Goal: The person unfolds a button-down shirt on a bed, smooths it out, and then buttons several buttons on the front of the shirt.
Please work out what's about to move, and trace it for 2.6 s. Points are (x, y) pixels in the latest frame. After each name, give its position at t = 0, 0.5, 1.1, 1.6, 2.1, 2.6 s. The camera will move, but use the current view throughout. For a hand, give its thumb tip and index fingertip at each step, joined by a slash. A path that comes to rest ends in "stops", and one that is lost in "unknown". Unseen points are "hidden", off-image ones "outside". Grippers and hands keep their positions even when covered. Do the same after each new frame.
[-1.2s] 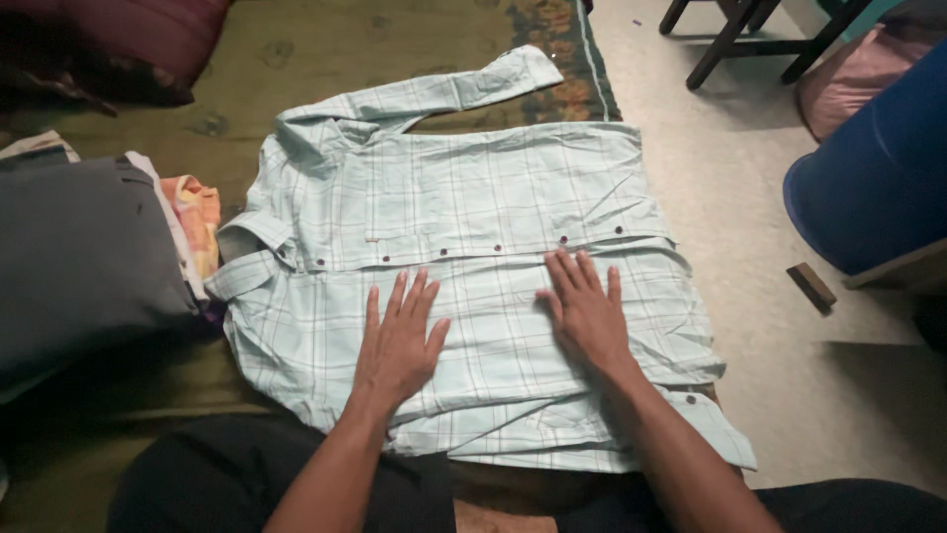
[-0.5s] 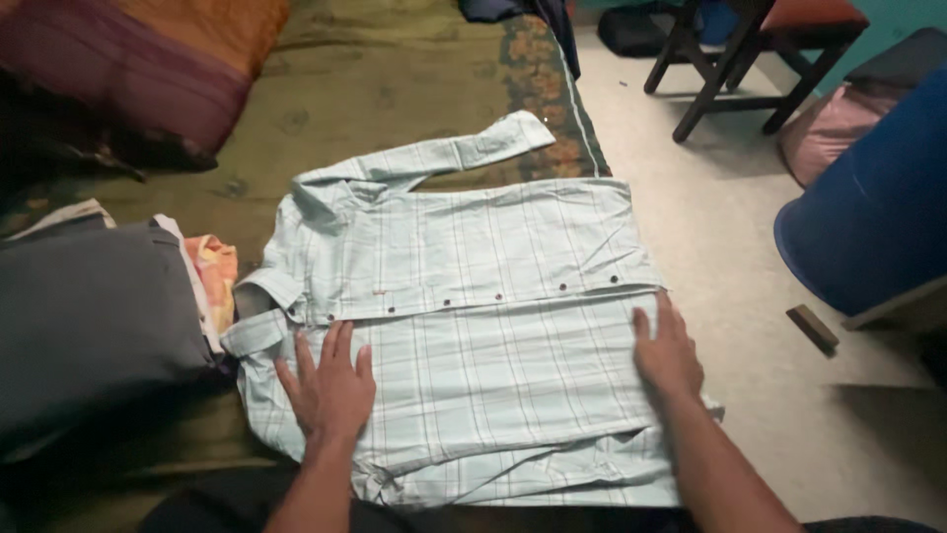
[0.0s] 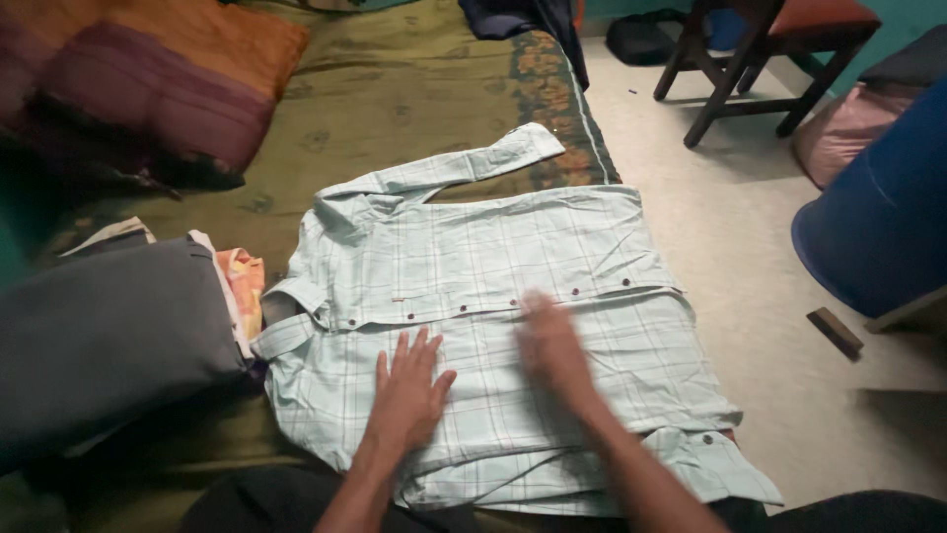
left hand: (448, 374)/(434, 339) (440, 382)/(431, 344) (446, 399)/(429, 355) (407, 393)/(385, 359) (285, 357)/(252, 323) (310, 386)/(254, 350)
right hand: (527, 335)/(526, 312) (509, 382)/(520, 340) (463, 358)/(482, 318) (578, 361)/(592, 319) (658, 348)/(698, 331) (697, 359)/(727, 402)

